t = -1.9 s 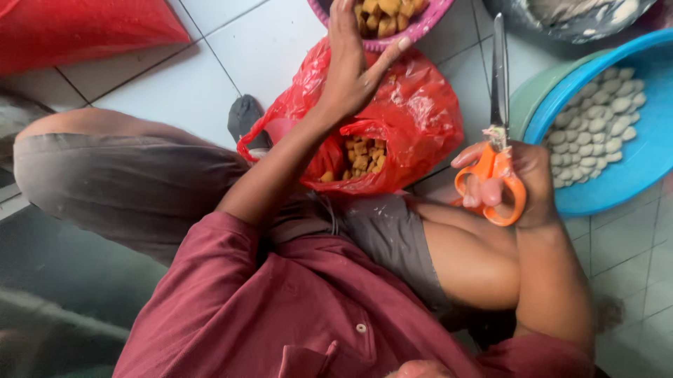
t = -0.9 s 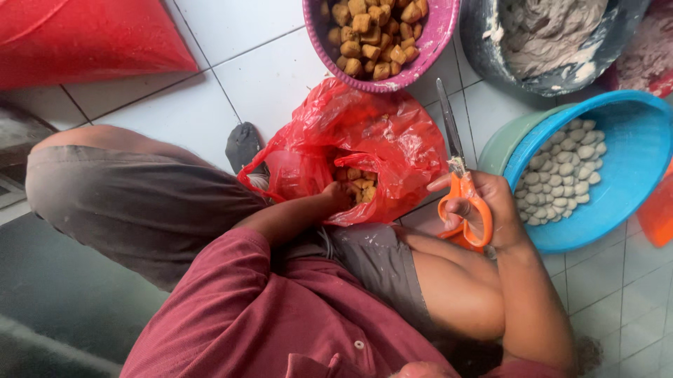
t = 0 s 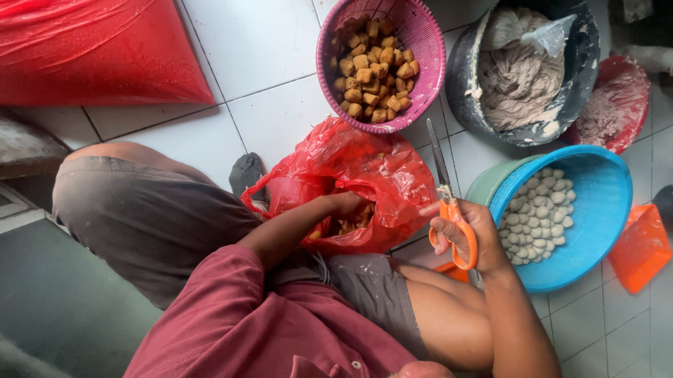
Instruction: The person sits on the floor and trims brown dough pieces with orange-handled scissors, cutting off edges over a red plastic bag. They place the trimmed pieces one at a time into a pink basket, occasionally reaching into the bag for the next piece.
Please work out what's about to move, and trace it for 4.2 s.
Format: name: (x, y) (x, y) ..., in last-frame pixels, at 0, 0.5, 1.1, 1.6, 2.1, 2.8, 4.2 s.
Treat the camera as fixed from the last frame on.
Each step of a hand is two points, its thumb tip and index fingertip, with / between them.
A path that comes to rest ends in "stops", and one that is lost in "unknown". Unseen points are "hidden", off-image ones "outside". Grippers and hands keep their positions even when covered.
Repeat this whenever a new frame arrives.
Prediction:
orange-handled scissors: (445, 194) (448, 198) (445, 213) (471, 199) (438, 212) (449, 211) (451, 209)
brown dough piece: hidden (407, 130) (425, 144) (397, 106) hidden hidden hidden
brown dough piece: hidden (389, 131) (392, 145) (388, 129) (402, 117) (421, 154) hidden
left hand: (367, 222)/(376, 218) (412, 126)/(409, 145) (418, 145)/(422, 142) (397, 130)/(404, 120) (395, 113)/(402, 111) (417, 154)/(416, 148) (354, 222)/(362, 217)
right hand: (435, 220)/(425, 214) (443, 228)/(426, 214) (478, 248)/(416, 229) (481, 242)/(448, 222) (468, 243)/(408, 227) (440, 240)/(432, 225) (447, 240)/(432, 223)

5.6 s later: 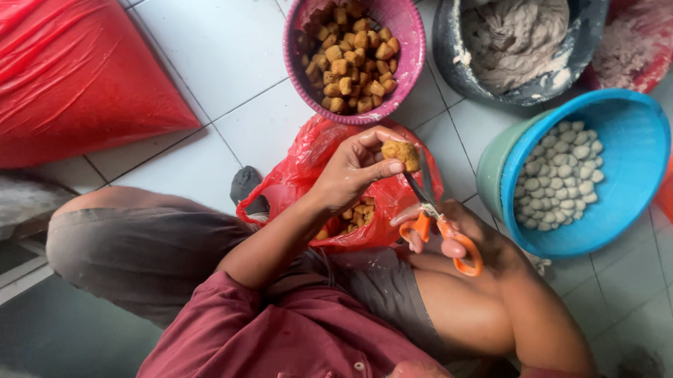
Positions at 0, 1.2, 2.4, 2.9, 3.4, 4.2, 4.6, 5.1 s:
orange-handled scissors: (430, 211) (457, 162) (476, 158) (479, 158) (484, 160) (429, 201) (433, 202) (438, 181)
brown dough piece: (401, 155) (381, 103) hidden hidden hidden hidden hidden hidden
brown dough piece: hidden hidden hidden hidden hidden (372, 112) (395, 144) (352, 82)
brown dough piece: hidden hidden hidden hidden hidden (343, 129) (362, 154) (353, 110)
left hand: (398, 166)/(403, 147) (385, 110)/(379, 93) (356, 215)/(354, 200) (360, 219)/(351, 207) (361, 213)/(371, 218) (363, 120)/(371, 100) (390, 152)/(390, 142) (354, 106)/(362, 96)
right hand: (444, 239)/(399, 224) (445, 195)/(444, 197) (468, 189)/(445, 185) (469, 190)/(448, 186) (477, 193)/(455, 186) (459, 234)/(400, 222) (455, 234)/(404, 226) (445, 220)/(422, 210)

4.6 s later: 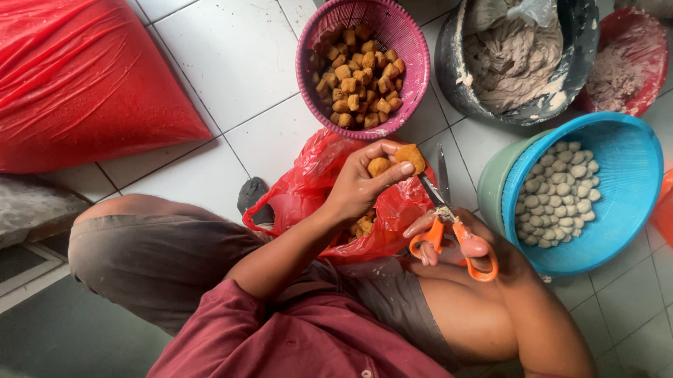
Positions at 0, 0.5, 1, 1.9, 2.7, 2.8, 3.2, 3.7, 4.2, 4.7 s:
orange-handled scissors: (445, 213) (448, 194) (438, 212) (449, 213) (444, 199) (445, 202) (439, 212) (441, 223) (437, 211) (446, 191)
brown dough piece: (410, 159) (367, 101) hidden hidden hidden hidden hidden hidden hidden hidden
brown dough piece: (379, 167) (368, 127) (402, 151) hidden hidden hidden hidden hidden hidden hidden
brown dough piece: hidden hidden hidden hidden (384, 186) (390, 169) (393, 132) (423, 184) (421, 182) (384, 154)
left hand: (405, 165)/(405, 157) (369, 123)/(377, 114) (402, 158)/(406, 125) (354, 227)/(356, 207) (386, 184)/(391, 186) (388, 167)/(395, 160) (388, 138)/(397, 117) (425, 193)/(424, 185) (413, 183)/(424, 151) (379, 146)/(379, 144)
right hand: (467, 242)/(415, 235) (455, 230)/(431, 222) (468, 239)/(410, 231) (453, 230)/(434, 233) (446, 229)/(430, 222) (456, 224)/(427, 223) (470, 240)/(415, 233) (447, 246)/(414, 238) (434, 245)/(420, 231) (446, 218)/(440, 224)

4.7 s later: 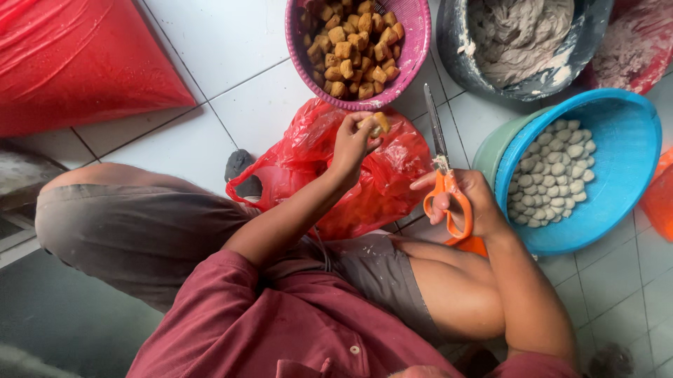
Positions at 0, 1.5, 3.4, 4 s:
left hand: (374, 115)/(374, 113) (343, 209)/(355, 187) (335, 197)/(350, 203) (354, 189)/(354, 183)
right hand: (441, 192)/(433, 199) (441, 190)/(431, 195) (450, 188)/(432, 184) (449, 194)/(448, 196)

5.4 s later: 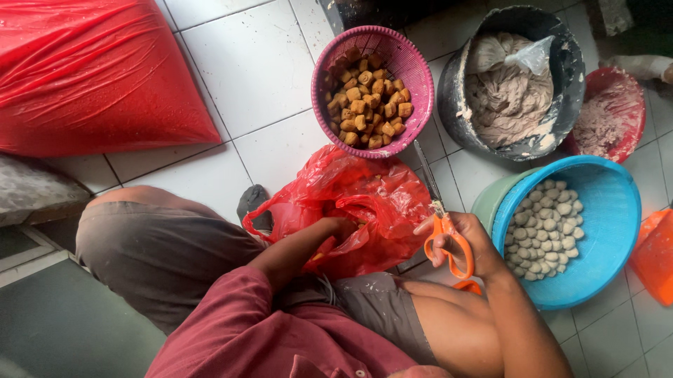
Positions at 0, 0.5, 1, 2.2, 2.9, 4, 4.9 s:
orange-handled scissors: (437, 209) (437, 212) (435, 227) (442, 201) (423, 223) (442, 208) (437, 207)
brown dough piece: hidden (366, 145) (366, 149) (373, 151) (398, 160) (407, 91) (407, 91)
left hand: (357, 251)/(353, 242) (393, 149)/(385, 128) (392, 149)/(392, 142) (366, 140)/(381, 135) (397, 159)/(410, 155) (359, 238)/(359, 226) (366, 242)/(367, 232)
right hand: (437, 237)/(421, 233) (440, 245)/(421, 236) (459, 262)/(414, 249) (451, 236)/(417, 222) (445, 253)/(396, 237) (441, 237)/(429, 232) (435, 239)/(422, 229)

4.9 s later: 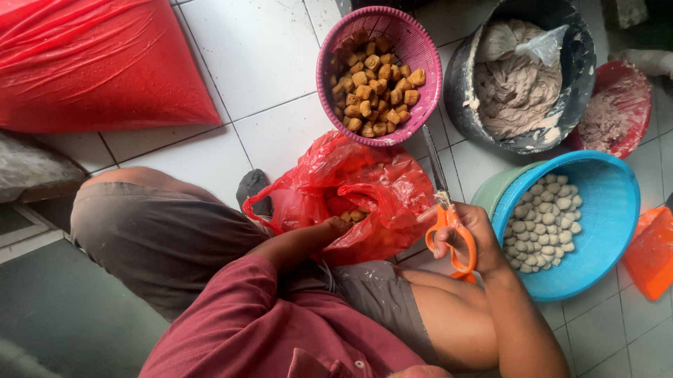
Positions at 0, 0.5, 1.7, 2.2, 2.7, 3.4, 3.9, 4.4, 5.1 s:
orange-handled scissors: (443, 200) (454, 202) (442, 200) (467, 211) (461, 216) (447, 212) (444, 206) (435, 228) (441, 231)
brown dough piece: hidden hidden hidden hidden hidden hidden hidden (395, 138) (399, 152)
left hand: (366, 231)/(367, 220) (381, 202)/(385, 200) (413, 160)/(419, 153) (341, 231)/(341, 227) (350, 227)/(349, 213) (354, 224)/(362, 220) (364, 230)/(371, 231) (382, 129)/(416, 132) (396, 157)/(414, 153)
right hand: (440, 231)/(425, 221) (448, 232)/(433, 222) (446, 219)/(427, 215) (462, 244)/(461, 248) (448, 246)/(436, 236) (437, 243)/(425, 231) (435, 233)/(423, 225) (462, 267)/(406, 248) (469, 266)/(413, 254)

